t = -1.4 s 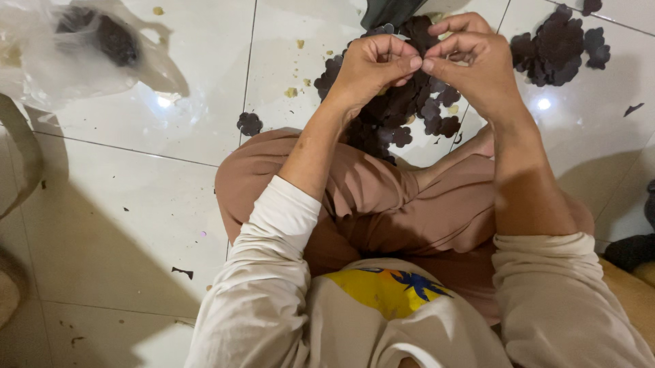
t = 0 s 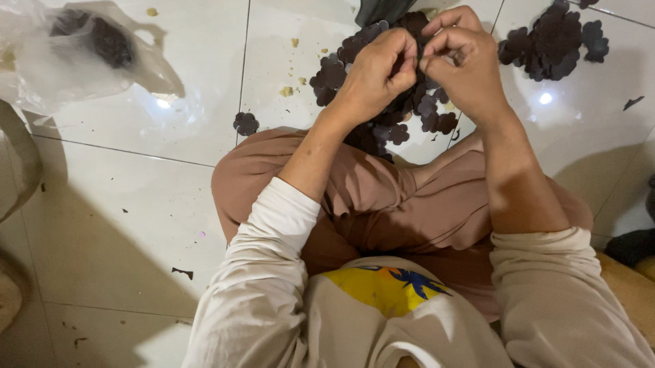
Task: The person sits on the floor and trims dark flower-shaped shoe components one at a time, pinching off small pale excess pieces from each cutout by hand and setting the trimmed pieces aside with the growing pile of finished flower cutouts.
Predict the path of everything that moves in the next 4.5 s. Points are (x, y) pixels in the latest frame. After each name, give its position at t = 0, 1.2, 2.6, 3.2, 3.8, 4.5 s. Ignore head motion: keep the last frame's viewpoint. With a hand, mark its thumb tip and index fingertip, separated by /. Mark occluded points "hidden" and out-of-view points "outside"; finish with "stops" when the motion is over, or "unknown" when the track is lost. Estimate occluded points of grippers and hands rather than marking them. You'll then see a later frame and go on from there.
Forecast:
dark flower-shaped cutout: (420, 55) (422, 46) (447, 42) hidden hidden hidden
dark flower-shaped cutout: hidden hidden hidden hidden (416, 65) (425, 54)
left hand: (411, 65)/(405, 58) (412, 44)/(414, 45) (408, 54)/(409, 34) (380, 81)/(385, 62) (387, 81)/(383, 71) (409, 51)/(413, 59)
right hand: (424, 64)/(427, 64) (426, 48)/(431, 49) (461, 49)/(456, 37) (414, 88)/(424, 69) (423, 71)/(427, 65) (427, 60)/(428, 41)

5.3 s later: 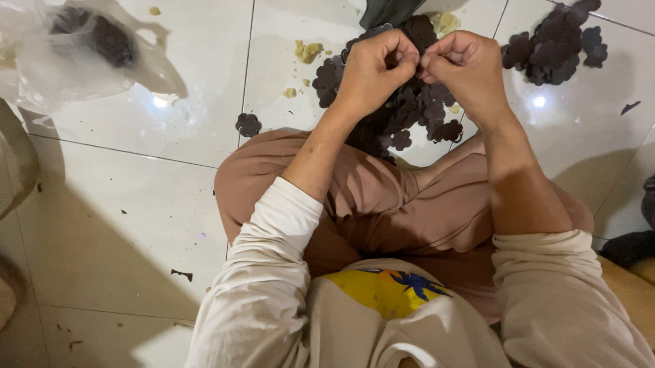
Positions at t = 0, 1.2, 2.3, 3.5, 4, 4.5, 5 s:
dark flower-shaped cutout: (420, 67) (427, 50) (428, 54) (439, 62) hidden hidden hidden
left hand: (413, 58)/(409, 60) (414, 50)/(413, 54) (421, 47)/(415, 47) (422, 58)/(421, 52) (407, 55)/(406, 46) (410, 61)/(408, 48) (416, 55)/(420, 56)
right hand: (427, 57)/(427, 56) (437, 47)/(435, 45) (438, 44)/(447, 42) (456, 61)/(451, 57) (455, 69)/(458, 42) (438, 65)/(439, 55) (433, 52)/(446, 42)

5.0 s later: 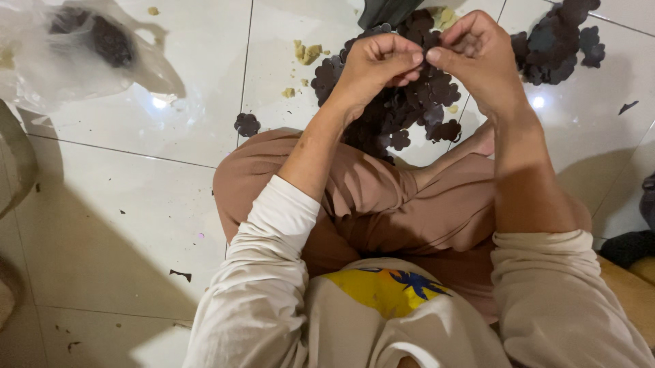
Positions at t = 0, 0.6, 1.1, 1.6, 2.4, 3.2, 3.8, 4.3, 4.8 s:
dark flower-shaped cutout: hidden hidden hidden hidden hidden hidden hidden (413, 61) (425, 53)
left hand: (414, 56)/(418, 57) (417, 61)/(414, 57) (416, 60)/(410, 50) (415, 63)/(411, 55) (417, 49)/(420, 47) (413, 51)/(419, 46) (404, 54)/(404, 41) (412, 65)/(405, 55) (407, 52)/(405, 45)
right hand: (432, 53)/(444, 43) (432, 61)/(435, 58) (431, 62)/(439, 60) (429, 62)/(433, 61) (439, 54)/(440, 52) (441, 48)/(435, 44) (420, 76)/(427, 56) (422, 60)/(425, 53) (435, 49)/(437, 44)

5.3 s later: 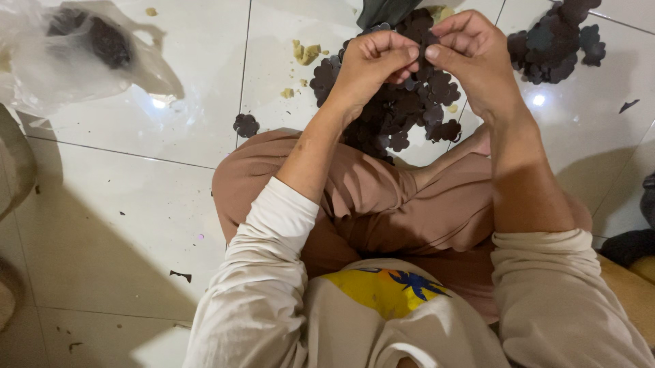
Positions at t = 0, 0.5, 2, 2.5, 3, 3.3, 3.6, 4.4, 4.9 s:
dark flower-shaped cutout: (423, 49) (421, 62) (428, 45) (466, 14) (551, 29) hidden hidden hidden hidden
dark flower-shaped cutout: hidden hidden hidden hidden hidden hidden (409, 67) (418, 63) (423, 57)
left hand: (411, 51)/(415, 54) (412, 58)/(411, 59) (410, 44)/(413, 48) (382, 27)/(387, 30) (405, 68)/(406, 55) (399, 67)/(399, 56) (408, 62)/(399, 59) (413, 51)/(410, 53) (417, 54)/(412, 53)
right hand: (429, 49)/(436, 33) (428, 56)/(427, 53) (440, 44)/(438, 42) (468, 16)/(466, 17) (539, 31)/(542, 18) (419, 85)/(419, 59) (416, 62)/(424, 57) (425, 58)/(429, 58) (429, 55)/(437, 58)

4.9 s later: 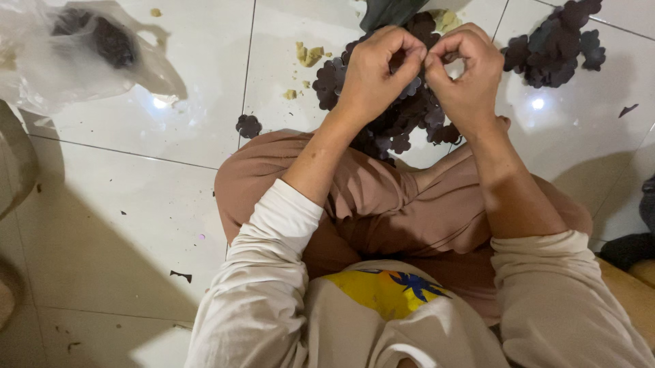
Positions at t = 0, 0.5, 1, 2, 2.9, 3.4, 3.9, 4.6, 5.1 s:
dark flower-shaped cutout: (425, 57) (451, 66) (455, 75) hidden hidden hidden hidden hidden hidden
large pile of dark flower cutouts: (399, 108) (399, 108) (399, 108) (399, 108) (388, 76) (381, 68) (387, 68) (382, 74) (392, 93)
left hand: (418, 55)/(413, 53) (440, 71)/(433, 64) (445, 81)/(443, 74) (355, 80)/(317, 38) (259, 75)/(241, 64) (265, 76)/(255, 62) (331, 44)/(321, 44) (344, 54)/(332, 19) (356, 61)/(351, 40)
right hand: (431, 56)/(438, 59) (448, 72)/(460, 72) (454, 82)/(465, 84) (427, 120)/(448, 48) (390, 130)/(366, 97) (367, 96)/(357, 89) (357, 116)/(337, 112) (382, 67)/(387, 13) (403, 65)/(392, 47)

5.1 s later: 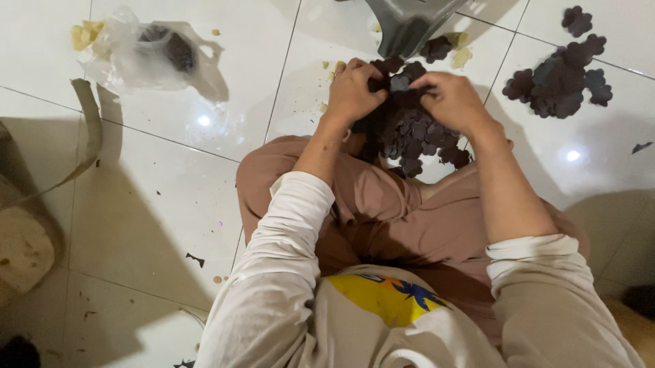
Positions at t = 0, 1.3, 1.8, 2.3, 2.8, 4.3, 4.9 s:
dark flower-shaped cutout: hidden hidden (432, 89) (429, 84) (433, 91) (440, 75) (440, 78)
left hand: (382, 94)/(379, 76) (399, 101)/(399, 89) (421, 90)/(420, 91) (425, 85)/(423, 85) (427, 90)/(424, 90) (435, 87)/(428, 83) (433, 77)/(429, 82)
right hand: (426, 101)/(417, 84) (414, 128)/(421, 113) (432, 94)/(433, 84) (434, 89)/(438, 84) (440, 95)/(445, 95) (438, 84)/(444, 81) (452, 75)/(456, 77)

